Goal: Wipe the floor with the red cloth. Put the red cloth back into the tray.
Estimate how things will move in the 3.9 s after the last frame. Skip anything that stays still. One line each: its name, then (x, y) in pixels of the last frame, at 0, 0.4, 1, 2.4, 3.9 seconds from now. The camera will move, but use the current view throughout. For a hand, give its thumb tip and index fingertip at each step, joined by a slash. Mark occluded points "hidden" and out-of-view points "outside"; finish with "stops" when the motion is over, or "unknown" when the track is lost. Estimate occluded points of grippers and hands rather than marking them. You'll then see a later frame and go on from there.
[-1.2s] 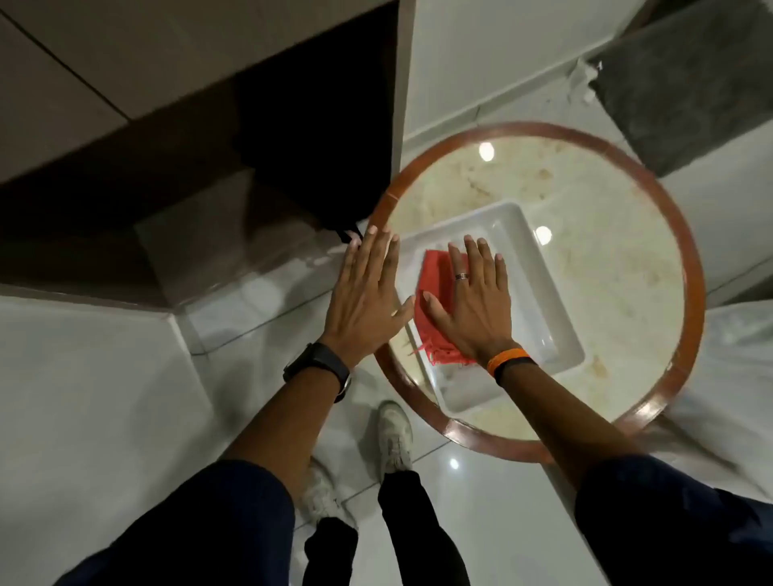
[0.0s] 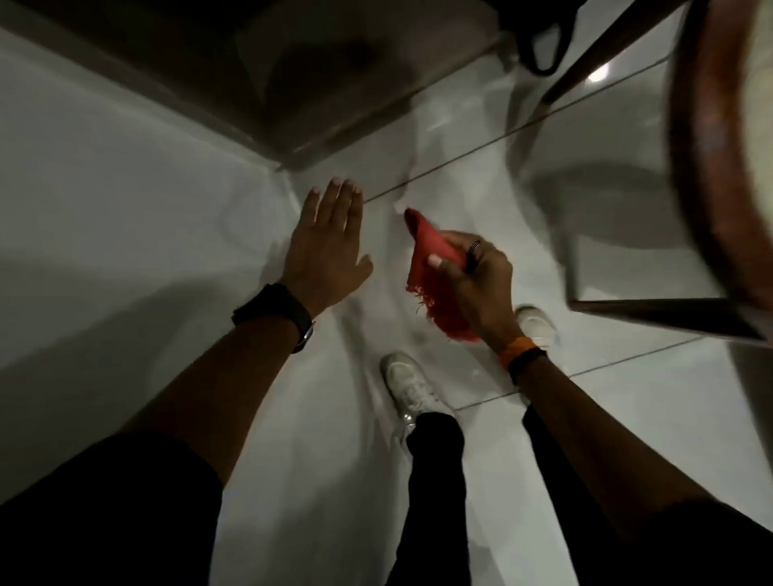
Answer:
red cloth: (435, 275) (340, 330) (320, 297) (333, 338) (364, 377)
left hand: (372, 254)/(351, 185) (312, 309)/(297, 265) (304, 308)/(296, 275) (323, 353)/(310, 303) (350, 364)/(342, 336)
right hand: (436, 257)/(441, 237) (340, 318)/(339, 311) (314, 300)/(321, 291) (330, 340)/(336, 327) (379, 360)/(361, 359)

